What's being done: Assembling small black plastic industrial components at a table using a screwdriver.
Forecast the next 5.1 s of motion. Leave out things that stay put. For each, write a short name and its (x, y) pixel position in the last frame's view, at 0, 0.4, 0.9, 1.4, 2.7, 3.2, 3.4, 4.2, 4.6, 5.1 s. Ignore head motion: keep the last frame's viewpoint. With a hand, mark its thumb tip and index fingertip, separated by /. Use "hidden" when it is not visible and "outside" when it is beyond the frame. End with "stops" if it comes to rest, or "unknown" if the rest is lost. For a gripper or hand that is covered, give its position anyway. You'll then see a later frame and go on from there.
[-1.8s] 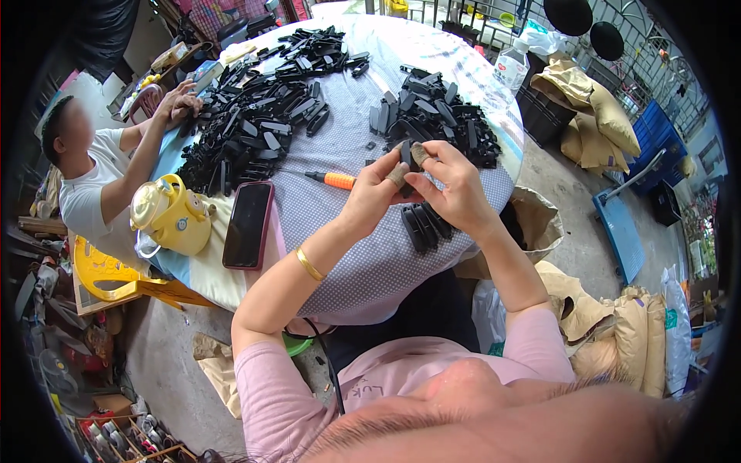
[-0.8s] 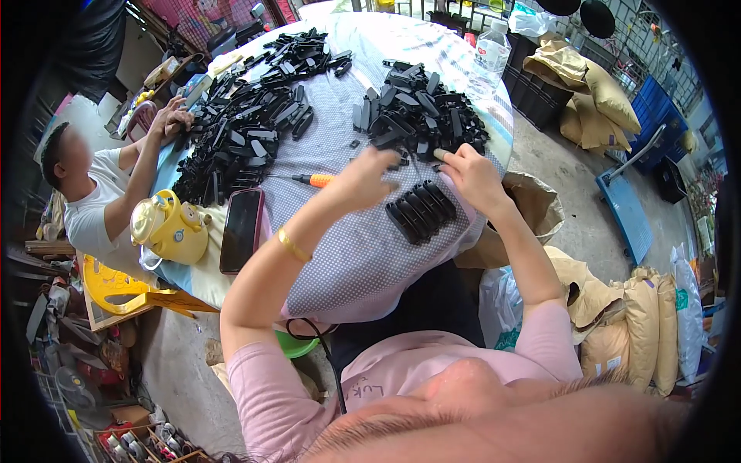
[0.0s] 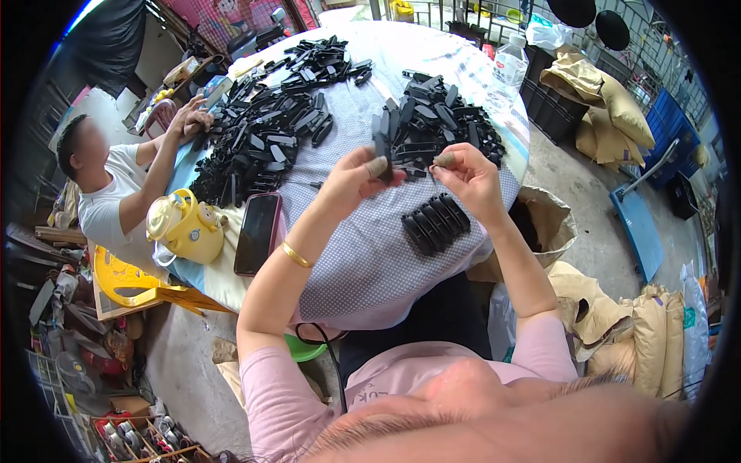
black oblong plastic component: (383, 156) (389, 184) (383, 189) (381, 193) (400, 228) (402, 241) stops
black oblong plastic component: hidden hidden hidden hidden hidden hidden hidden (383, 182) (396, 188) (392, 201)
left hand: (380, 159)/(382, 151) (393, 191)/(399, 174) (384, 178)/(396, 162) (384, 179)/(394, 163) (392, 211)/(397, 207) (394, 175)/(389, 165) (413, 152)/(403, 135) (375, 166)/(398, 173) (381, 179)/(395, 168) (384, 182)/(402, 174)
right hand: (437, 171)/(434, 161) (409, 171)/(411, 163) (403, 175)/(404, 168) (403, 180)/(403, 172) (401, 243)/(407, 234) (459, 185)/(462, 178) (463, 181)/(463, 173) (400, 186)/(397, 174) (401, 178)/(403, 166) (397, 197)/(398, 184)

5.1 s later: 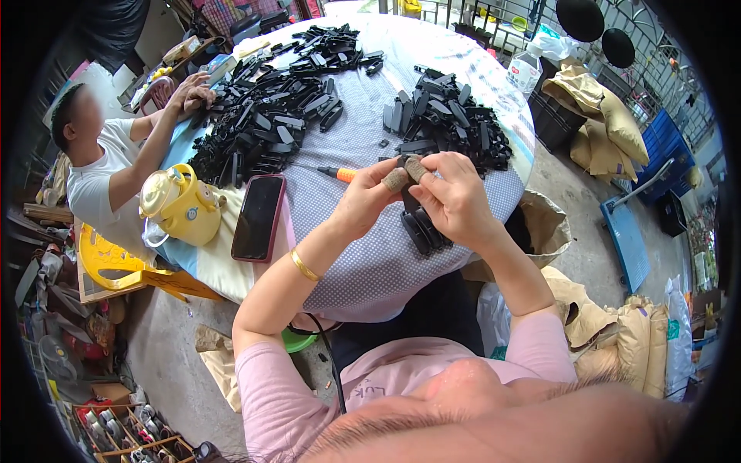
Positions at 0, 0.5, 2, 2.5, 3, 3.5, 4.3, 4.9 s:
black oblong plastic component: (409, 191) (413, 211) (402, 234) stops
black oblong plastic component: hidden hidden (400, 155) (411, 173) (408, 175) (361, 218) (372, 229) (388, 244)
left hand: (403, 171)/(418, 165) (398, 184)/(403, 180) (387, 153)/(397, 143) (401, 165)/(417, 154) (405, 168)/(417, 152) (368, 212)/(367, 195) (375, 225)/(372, 209) (388, 235)/(380, 218)
right hand: (415, 187)/(417, 174) (404, 220)/(411, 197) (426, 149)/(424, 141) (425, 157)/(428, 151) (420, 180)/(420, 171) (416, 174)/(408, 158) (403, 145)/(398, 138) (415, 122)/(411, 111)

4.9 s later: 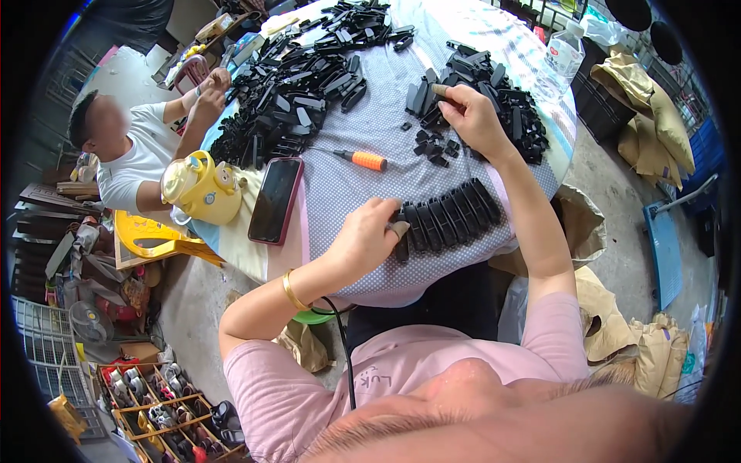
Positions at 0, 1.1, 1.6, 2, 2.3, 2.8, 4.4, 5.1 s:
black oblong plastic component: hidden (407, 113) (408, 134) (402, 130) (394, 132) (384, 158) (377, 228) (377, 228)
black oblong plastic component: hidden (400, 93) (400, 93) (400, 93) (400, 93) (400, 93) (409, 100) (405, 137)
left hand: (402, 226)/(396, 207) (404, 114)/(413, 115) (406, 127)/(418, 125) (402, 124)/(415, 118) (396, 125)/(410, 119) (392, 156)/(398, 147) (403, 104)/(410, 105) (415, 144)/(416, 126)
right hand: (440, 105)/(436, 92) (431, 110)/(428, 102) (428, 118)/(425, 110) (423, 123)/(418, 116) (415, 138)/(413, 129) (428, 162)/(430, 148) (437, 107)/(440, 103) (419, 130)/(421, 120)

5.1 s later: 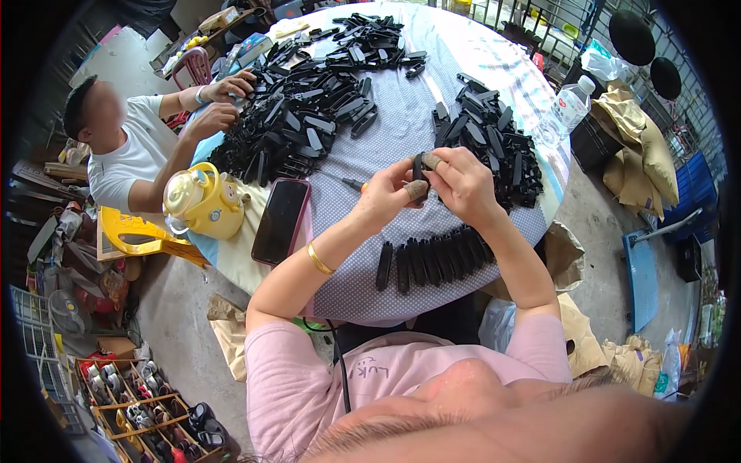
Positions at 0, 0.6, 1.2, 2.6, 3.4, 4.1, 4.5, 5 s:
black oblong plastic component: (418, 178) (371, 203) (376, 262) stops
black oblong plastic component: hidden hidden hidden (416, 157) (423, 176) (386, 187) (365, 261) (368, 268)
black oblong plastic component: hidden hidden hidden (432, 186) (412, 207) stops
left hand: (424, 184)/(426, 164) (371, 210)/(374, 189) (375, 269)/(378, 236) (419, 164)/(419, 150) (420, 171)/(427, 155) (387, 187)/(389, 173) (355, 256)/(360, 231) (414, 211)/(408, 196)
right hand: (430, 172)/(434, 163) (426, 188)/(425, 179) (432, 179)/(429, 169) (430, 168)/(429, 161) (431, 170)/(437, 164) (434, 182)/(433, 169) (438, 206)/(441, 195) (442, 176)/(436, 166)

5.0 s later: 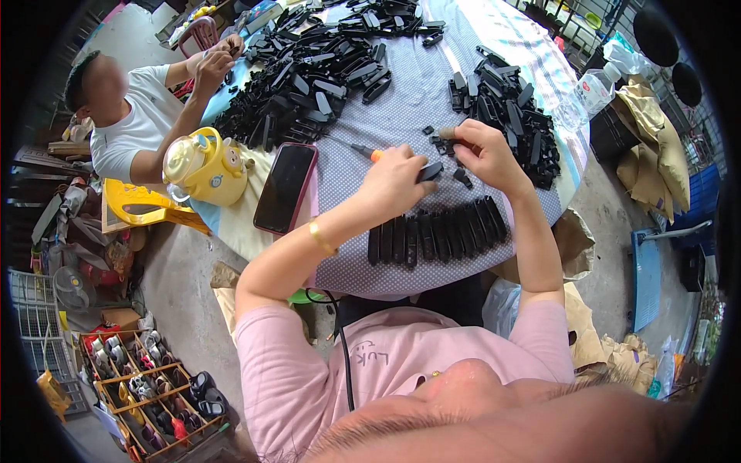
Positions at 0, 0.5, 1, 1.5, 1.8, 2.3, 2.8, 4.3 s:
black oblong plastic component: (426, 174) (428, 154) (432, 158) (428, 156) (361, 199) (361, 239) stops
black oblong plastic component: hidden hidden hidden hidden hidden hidden (456, 86) (427, 155)
left hand: (424, 182)/(419, 166) (425, 144)/(436, 141) (428, 151)/(436, 138) (424, 146)/(434, 141) (365, 188)/(368, 176) (366, 211)/(364, 193) (458, 97)/(441, 98) (427, 154)/(436, 144)
right hand: (455, 148)/(449, 137) (451, 138)/(451, 130) (443, 150)/(446, 140) (435, 160)/(439, 141) (452, 170)/(457, 160) (454, 174)/(453, 166) (436, 171)/(442, 158) (442, 148)/(444, 141)

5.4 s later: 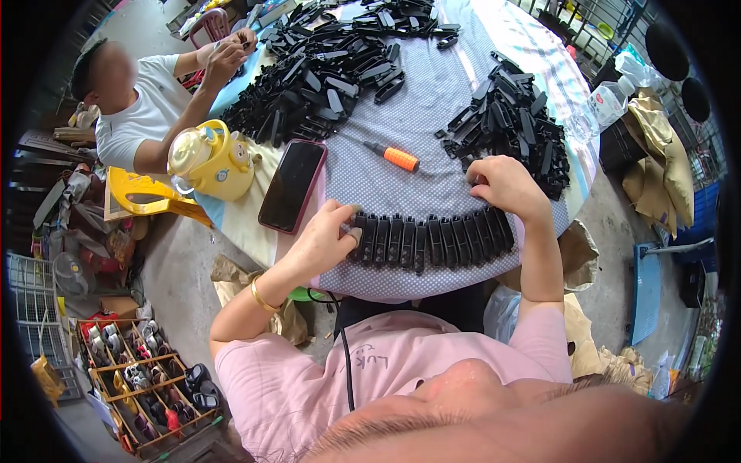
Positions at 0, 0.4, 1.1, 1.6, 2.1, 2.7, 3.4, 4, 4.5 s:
black oblong plastic component: hidden hidden (450, 154) (413, 128) (432, 147) (432, 146) (442, 155) (451, 160) (441, 160)
left hand: (355, 233)/(359, 207) (430, 143)/(423, 133) (445, 148)/(452, 134) (405, 122)/(408, 111) (423, 141)/(430, 129) (424, 139)/(430, 130) (435, 148)/(442, 140) (444, 154)/(453, 142) (440, 156)/(448, 140)
right hand: (474, 191)/(476, 182) (470, 180)/(473, 170) (472, 137)/(476, 132) (481, 192)/(480, 182) (475, 193)/(462, 183) (466, 181)/(459, 176) (466, 145)/(465, 137) (462, 149)/(463, 141) (450, 169)/(456, 150)

